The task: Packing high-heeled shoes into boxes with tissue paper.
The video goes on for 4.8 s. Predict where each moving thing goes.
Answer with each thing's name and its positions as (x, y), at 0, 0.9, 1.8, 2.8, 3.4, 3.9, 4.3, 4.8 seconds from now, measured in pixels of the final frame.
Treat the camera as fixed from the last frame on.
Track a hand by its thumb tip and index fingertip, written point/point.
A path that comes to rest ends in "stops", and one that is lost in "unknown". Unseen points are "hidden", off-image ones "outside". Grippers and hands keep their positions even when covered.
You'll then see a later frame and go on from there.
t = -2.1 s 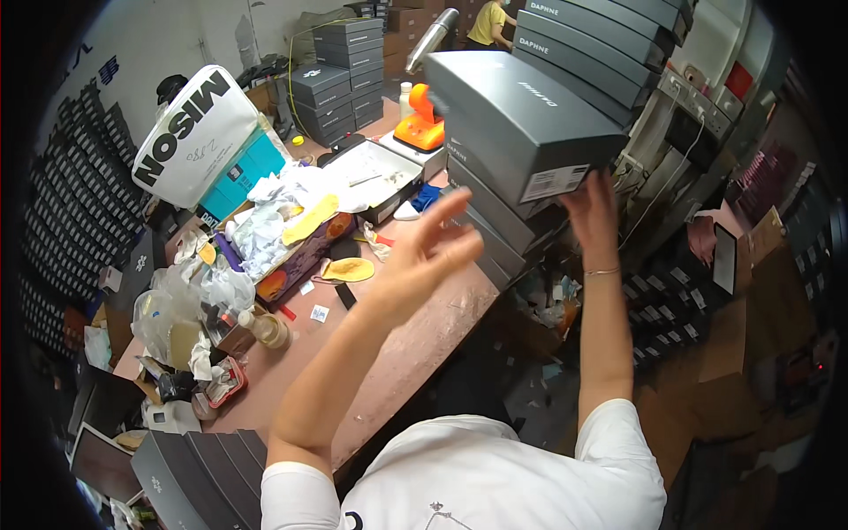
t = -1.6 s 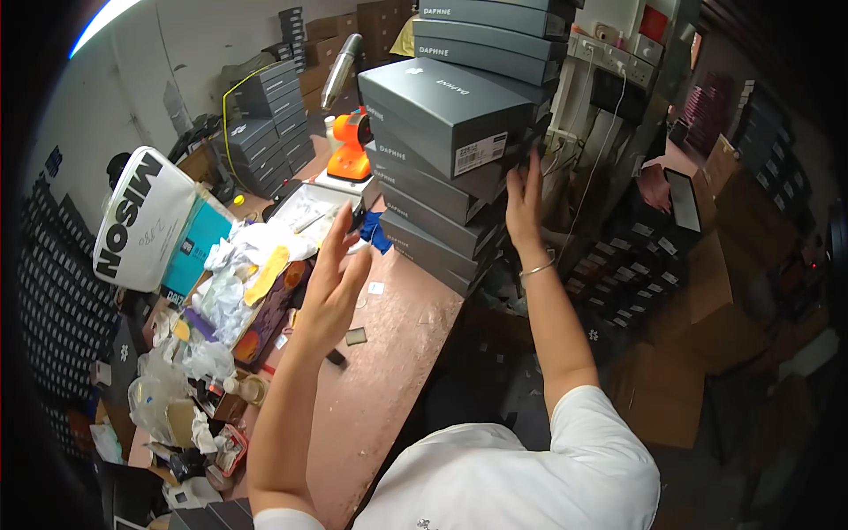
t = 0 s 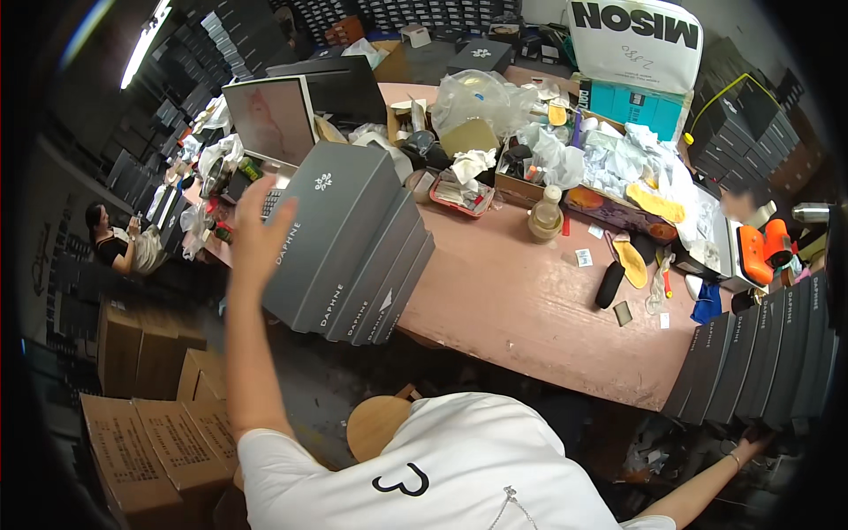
gray shoebox base: (364, 272) (536, 338) (550, 332) stops
gray Daphne shoebox lid: (322, 232) (545, 323) (448, 293) stops
black pointed high-heeled shoe: hidden hidden hidden (502, 306) (497, 324) (569, 301) (506, 347) (508, 362)
thin white shoe bag: hidden hidden (551, 332) (502, 306) (478, 324) (442, 273) stops
white molded toe insert: hidden hidden hidden hidden hidden (583, 315) (557, 318) (525, 321)
small white tissue wad: hidden hidden hidden hidden hidden (580, 307) (529, 328) (515, 346)
left hand: (293, 209)/(279, 187) (509, 320)/(515, 328) (535, 349)/(537, 339) (475, 319)/(480, 317) (429, 271)/(451, 280) (474, 296)/(472, 286) (499, 309)/(528, 339) (487, 334)/(514, 350)
right hand: (772, 427)/(771, 418) (570, 345)/(567, 353) (482, 356)/(484, 342) (527, 309)/(534, 294) (543, 341)/(554, 318) (601, 331)/(600, 326) (536, 328)/(542, 311) (499, 369)/(521, 323)

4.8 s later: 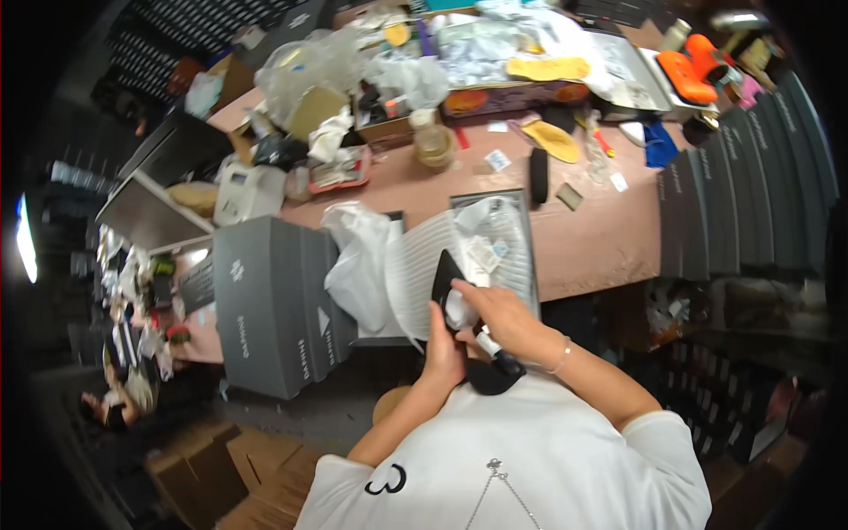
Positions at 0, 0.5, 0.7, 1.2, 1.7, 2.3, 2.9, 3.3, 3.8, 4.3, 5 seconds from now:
black pointed high-heeled shoe: (466, 322) (443, 301) (458, 312) (451, 307) (448, 325) (464, 334) (439, 305) (434, 310) (437, 313) (440, 324) (450, 314)
white molded toe insert: (464, 267) (436, 283) (444, 290) (486, 262) (486, 262) (486, 262) (475, 305) (434, 299) (433, 296) (433, 302) (440, 291)
small white tissue wad: (460, 309) (486, 238) (484, 234) (484, 234) (484, 234) (484, 234) (484, 234) (484, 242) (440, 301) (435, 307) (440, 292)
left hand: (430, 304)/(468, 302) (406, 283)/(451, 283) (415, 290)/(454, 283) (404, 287)/(445, 278) (409, 259)/(421, 263) (422, 262)/(434, 265) (412, 293)/(449, 283) (434, 299)/(452, 306) (424, 298)/(453, 300) (420, 310)/(455, 318) (430, 301)/(463, 308)
right hand: (460, 336)/(455, 279) (481, 274)/(480, 246) (448, 306)/(447, 295) (428, 309)/(433, 290) (408, 319)/(418, 299) (431, 336)/(445, 328) (491, 297)/(492, 286) (487, 253)/(493, 238) (460, 306)/(457, 292) (449, 300)/(437, 260) (448, 303)/(445, 277)

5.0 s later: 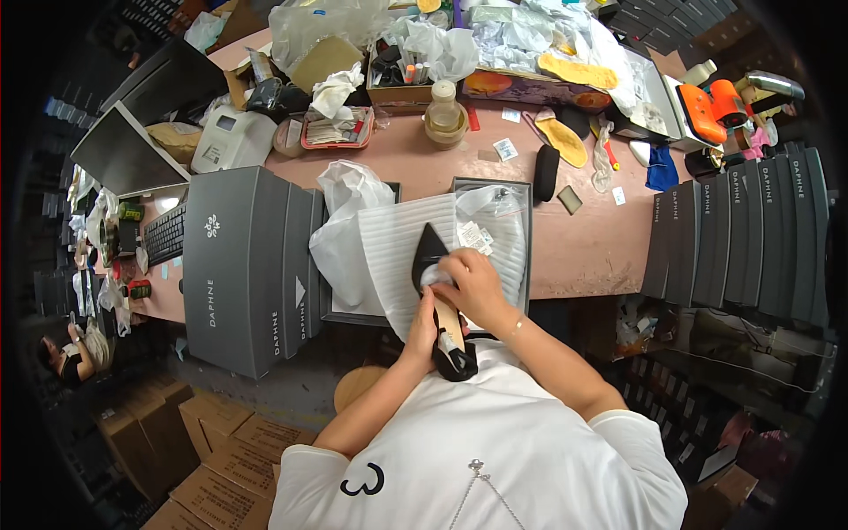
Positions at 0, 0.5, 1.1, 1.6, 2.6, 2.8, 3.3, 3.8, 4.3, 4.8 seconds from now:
gray shoebox base: (492, 254) (492, 254) (492, 254) (492, 254) (492, 254) (498, 254) (517, 250) (488, 238) (487, 249) (487, 249)
black pointed high-heeled shoe: (443, 302) (373, 245) (363, 260) stops
black pointed high-heeled shoe: hidden hidden hidden hidden (503, 253) (503, 253) (522, 252) (492, 248) (494, 248) (504, 261)
thin white shoe bag: hidden (497, 212) (497, 212) (497, 212) (497, 212) (497, 212) (524, 244) (492, 237) (488, 240) (504, 251)
white ribbed foam sheet: (408, 252) (408, 252) (408, 252) (473, 251) (496, 258) (516, 254) (474, 242) (481, 242) (511, 274) (511, 274)
left hand: (419, 284)/(452, 296) (396, 248)/(386, 226) (505, 238)/(497, 223) (495, 281)/(489, 295) (469, 281)/(442, 253) (482, 271)/(458, 239) (481, 241)/(475, 231) (461, 252)/(446, 224) (463, 271)/(458, 268) (465, 236)/(492, 240)
right hand: (439, 289)/(441, 261) (517, 221)/(517, 203) (504, 265)/(502, 239) (539, 248)/(535, 245) (587, 244)/(584, 237) (628, 245)/(626, 245) (549, 261)/(565, 232) (518, 241)/(525, 218) (490, 230)/(493, 194) (510, 218)/(512, 210)

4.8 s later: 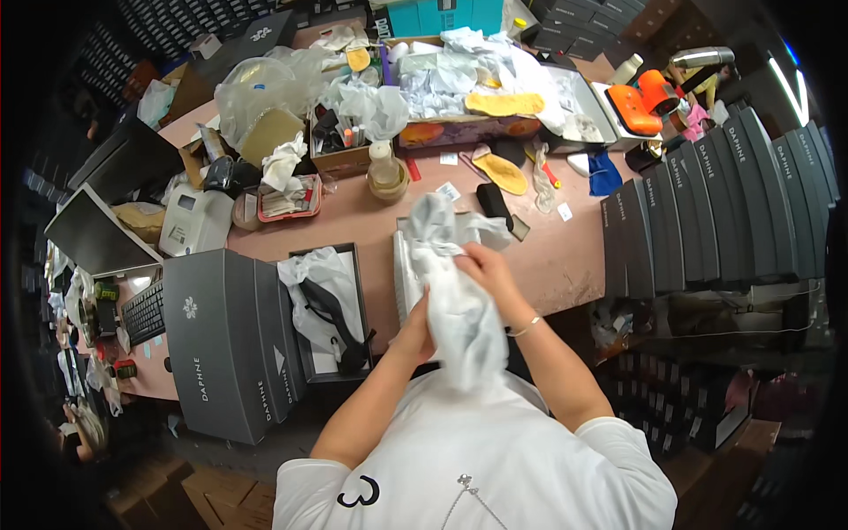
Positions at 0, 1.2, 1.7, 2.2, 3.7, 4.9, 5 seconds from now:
black pointed high-heeled shoe: (457, 302) (411, 304) (458, 265) (558, 219) (434, 327) (395, 333) (406, 329)
thin white shoe bag: (454, 294) (386, 290) (414, 264) (459, 277) (442, 254) (442, 254) (449, 270)
small white tissue wad: hidden hidden hidden (554, 249) (424, 320) (427, 279) (431, 265)
left hand: (422, 283)/(449, 281) (399, 300)/(398, 287) (337, 242)/(345, 230) (433, 291)/(430, 286) (388, 318)/(433, 311) (361, 334)/(405, 329) (359, 332)/(406, 327)
right hand: (461, 259)/(462, 251) (440, 334)/(438, 314) (487, 305)/(492, 268) (554, 261)/(564, 234) (427, 328)/(419, 296) (441, 315)/(429, 290) (437, 285)/(424, 268)

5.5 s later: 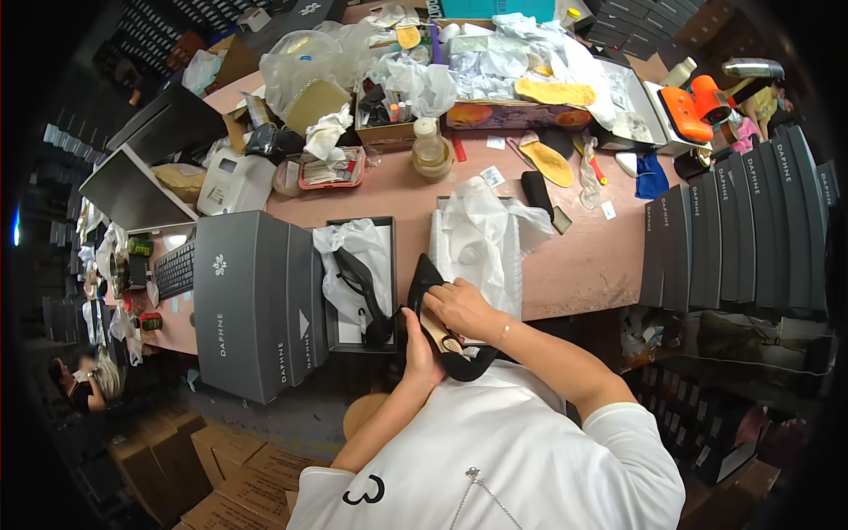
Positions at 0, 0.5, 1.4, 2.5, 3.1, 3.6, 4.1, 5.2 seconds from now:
black pointed high-heeled shoe: (441, 321) (416, 306) (435, 335) (435, 330) (445, 326) (427, 314) (425, 318) (457, 281)
white molded toe insert: (432, 298) (471, 256) (463, 245) (463, 242) (431, 303) (418, 293) (419, 297) (456, 262)
small white tissue wad: (465, 246) (465, 246) (465, 246) (465, 246) (465, 246) (465, 246) (464, 247) (458, 267)
left hand: (403, 308)/(447, 310) (379, 297)/(423, 296) (387, 270)/(407, 273) (394, 306)/(435, 302) (416, 314)/(437, 309) (396, 304)/(431, 303) (403, 310)/(426, 309) (371, 319)/(368, 313)
right hand: (437, 310)/(437, 305) (470, 284)/(466, 263) (395, 339)/(406, 321) (462, 264)/(462, 255) (442, 322)/(438, 312) (453, 282)/(438, 266) (470, 261)/(460, 230) (463, 264)/(461, 227)

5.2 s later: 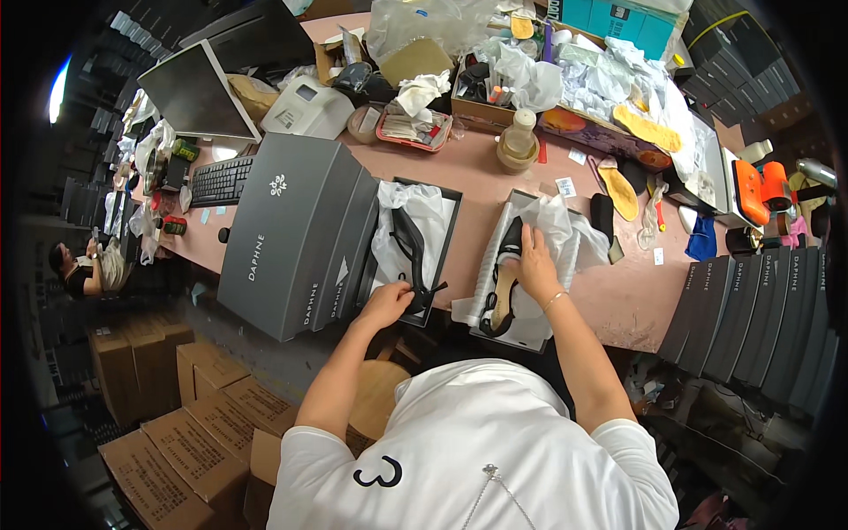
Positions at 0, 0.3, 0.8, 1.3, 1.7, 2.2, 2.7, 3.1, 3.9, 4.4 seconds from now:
black pointed high-heeled shoe: (412, 257) (433, 253) (429, 234) (458, 288) (475, 297) (476, 296) (442, 259) stops
black pointed high-heeled shoe: (504, 276) (506, 279) (505, 268) (512, 290) (518, 295) (522, 296) (464, 284) (475, 259) (597, 271) (596, 293)
thin white shoe bag: (546, 245) (546, 245) (546, 245) (546, 245) (546, 245) (546, 245) (546, 245) (546, 245) (608, 190) (492, 187)
white molded toe insert: hidden (421, 243) (411, 222) hidden hidden hidden (422, 251) hidden hidden hidden
white molded toe insert: (509, 257) (510, 262) (511, 252) hidden hidden hidden (468, 259) (476, 239) hidden hidden
small white tissue wad: hidden (425, 247) (415, 227) hidden hidden hidden (422, 248) hidden hidden hidden
small white tissue wad: (509, 262) (509, 267) (511, 256) hidden hidden hidden (467, 265) (477, 245) hidden hidden
left hand: (409, 287)/(406, 280) (425, 281)/(442, 266) (438, 255)/(450, 233) (459, 304)/(480, 297) (473, 291)/(493, 285) (477, 275)/(500, 270) (436, 250)/(468, 261) (457, 251)/(459, 239) (568, 201)/(545, 202) (490, 226)/(504, 214)
right hand: (513, 261)/(523, 225) (519, 295)/(503, 278) (510, 287)/(502, 277) (510, 307)/(495, 300) (527, 279)/(495, 280) (528, 281)/(497, 274) (480, 309)/(464, 290) (481, 362)/(486, 307) (574, 333)/(596, 311) (634, 344)/(609, 321)

